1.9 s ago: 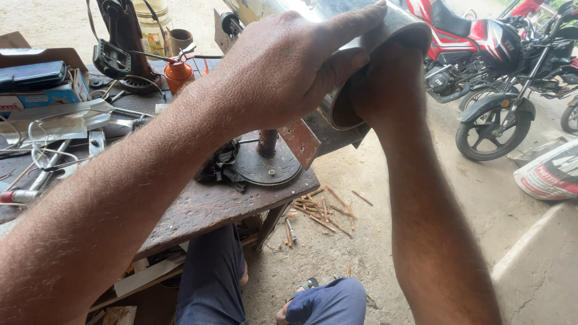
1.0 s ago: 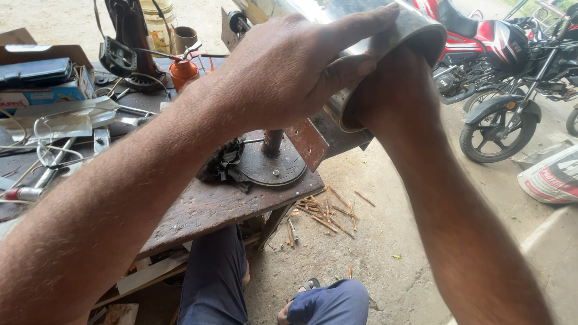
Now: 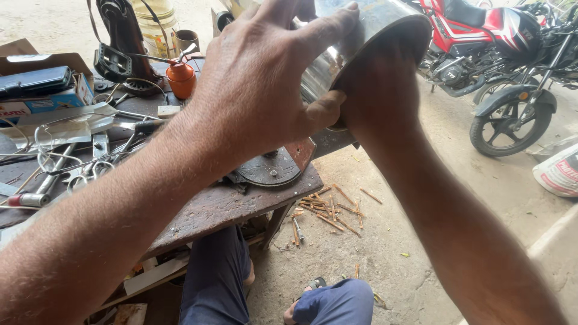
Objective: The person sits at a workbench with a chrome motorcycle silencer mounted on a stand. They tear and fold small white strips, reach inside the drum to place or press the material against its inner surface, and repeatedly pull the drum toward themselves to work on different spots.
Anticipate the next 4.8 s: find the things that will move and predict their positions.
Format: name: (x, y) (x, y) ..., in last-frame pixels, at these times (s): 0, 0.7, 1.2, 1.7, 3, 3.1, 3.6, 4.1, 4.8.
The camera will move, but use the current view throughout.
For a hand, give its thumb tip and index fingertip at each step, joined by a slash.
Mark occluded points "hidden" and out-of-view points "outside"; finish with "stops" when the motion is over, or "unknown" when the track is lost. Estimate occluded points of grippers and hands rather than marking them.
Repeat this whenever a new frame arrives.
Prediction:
chrome metal drum: (339, 41) (342, 43) (348, 37) (348, 39) (357, 35) (356, 34) (358, 34) (364, 35) (371, 30)
rusty swivel stand: (303, 146) (302, 149) (298, 142) (301, 142) (306, 141) (307, 140) (304, 142) (302, 145) (311, 130)
left hand: (331, 97)/(346, 11) (317, 105)/(341, 14) (320, 85)/(339, 28) (312, 87)/(346, 28) (319, 83)/(356, 24) (316, 84)/(363, 2) (316, 85)/(364, 2) (319, 89)/(368, 7) (343, 97)/(346, 5)
right hand: (343, 71)/(354, 41) (352, 86)/(361, 81) (330, 79)/(334, 77) (328, 77)/(331, 73) (315, 157)/(333, 78) (315, 153)/(329, 79) (312, 154)/(333, 79) (316, 149)/(336, 79) (355, 99)/(373, 84)

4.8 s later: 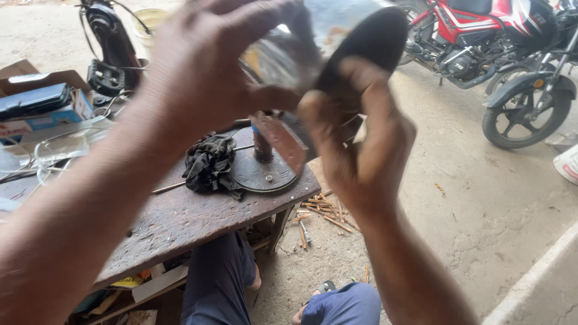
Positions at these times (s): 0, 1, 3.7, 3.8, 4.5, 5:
chrome metal drum: (325, 32) (220, 42) (293, 32) (289, 30) (278, 44) (290, 67)
rusty swivel stand: (275, 135) (246, 140) (267, 97) (266, 93) (261, 131) (265, 138)
translucent white strip: hidden hidden outside (31, 212) (239, 229) (288, 245)
left hand: (308, 101)/(298, 9) (211, 99)/(214, 80) (29, 236)/(30, 226) (48, 244)/(51, 234) (234, 255)/(242, 250) (285, 269)/(286, 269)
right hand: (313, 102)/(334, 85) outside (360, 101)/(381, 84) (356, 105)/(377, 88) (274, 181)/(284, 156) (296, 227)/(300, 203)

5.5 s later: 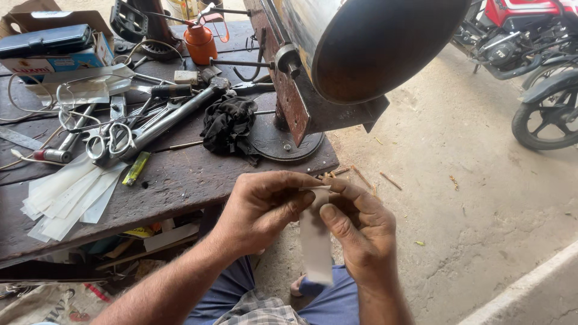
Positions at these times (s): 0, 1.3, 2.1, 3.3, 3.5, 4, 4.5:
translucent white strip: (315, 235) (301, 263) (306, 230) (302, 233) (298, 225) (319, 238) (304, 261)
left hand: (310, 201)/(319, 183) (305, 237)/(307, 221) (300, 228)/(296, 222) (300, 230)/(297, 224) (293, 220)/(293, 208) (304, 289)/(310, 275) (303, 229)/(307, 216)
right hand: (329, 212)/(329, 184) (322, 235)/(324, 223) (311, 227)/(312, 226) (307, 227)/(308, 225) (326, 216)/(325, 218) (329, 214)/(334, 198) (316, 240)/(319, 214)

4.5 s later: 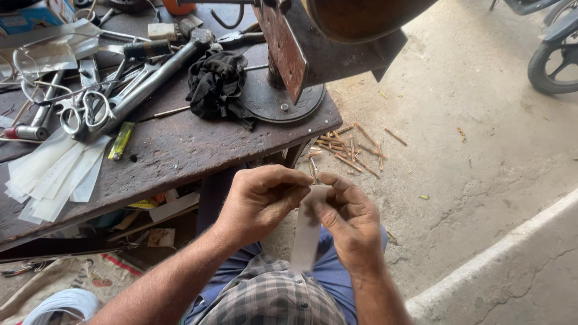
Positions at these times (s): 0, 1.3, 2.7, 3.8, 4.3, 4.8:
translucent white strip: (308, 227) (310, 240) (290, 236) (295, 216) (275, 195) (299, 174)
left hand: (305, 194)/(308, 180) (313, 218)/(314, 205) (298, 217)/(296, 213) (279, 193)/(278, 182) (253, 188)/(260, 183) (279, 165)/(286, 150)
right hand: (319, 205)/(322, 178) (327, 212)/(326, 204) (305, 221)/(309, 215) (294, 201)/(294, 195) (285, 223)/(290, 189) (312, 185)/(304, 162)

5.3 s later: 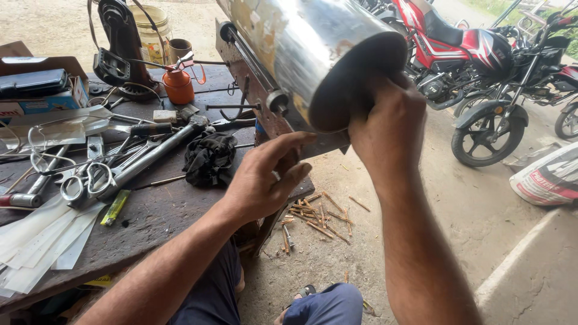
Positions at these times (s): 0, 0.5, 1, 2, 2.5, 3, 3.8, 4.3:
chrome metal drum: (312, 43) (315, 47) (316, 47) (324, 53) (323, 56) stops
left hand: (308, 169)/(310, 137) (321, 168)/(321, 140) (321, 173)/(322, 140) (315, 171)/(315, 144) (308, 171)/(314, 147) (297, 174)/(311, 149) (290, 181)/(311, 152) (290, 179)/(312, 152)
right hand: (358, 93)/(356, 76) (357, 71)/(364, 72) (358, 72)/(364, 69) (358, 93)/(362, 83) (355, 100)/(355, 87) (357, 94)/(354, 89) (343, 87)/(345, 86) (360, 107)/(353, 90)

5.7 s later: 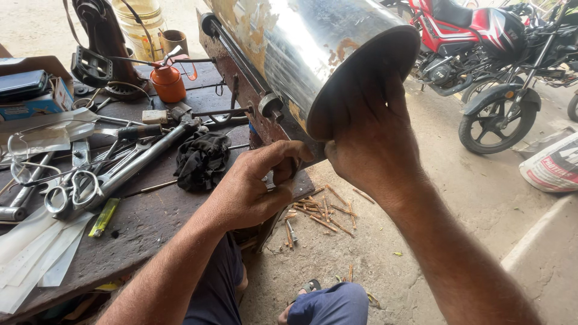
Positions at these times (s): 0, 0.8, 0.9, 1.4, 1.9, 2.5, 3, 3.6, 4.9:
chrome metal drum: (312, 50) (307, 48) (308, 47) (303, 35) (262, 26) (254, 36) (263, 61) (238, 30) (265, 19)
rusty swivel stand: (262, 117) (261, 117) (261, 117) (261, 95) (240, 125) (250, 135) (281, 119) (243, 95) (256, 96)
translucent white strip: hidden hidden hidden hidden hidden hidden (26, 255) (38, 246) (277, 271)
left hand: (282, 191)/(308, 155) (281, 191)/(306, 155) (288, 186)/(306, 153) (294, 210)/(304, 183) (162, 142)/(156, 123) (207, 87)/(207, 81) (19, 248)/(3, 242) (47, 229)/(16, 208) (280, 247)/(280, 225)
right hand: (335, 133)/(334, 94) (319, 135)/(321, 104) (320, 142)/(323, 116) (380, 80)/(395, 82) (357, 50)/(368, 41) (279, 97)/(302, 38) (295, 168)/(308, 161) (198, 154)/(220, 144) (286, 265)/(291, 236)

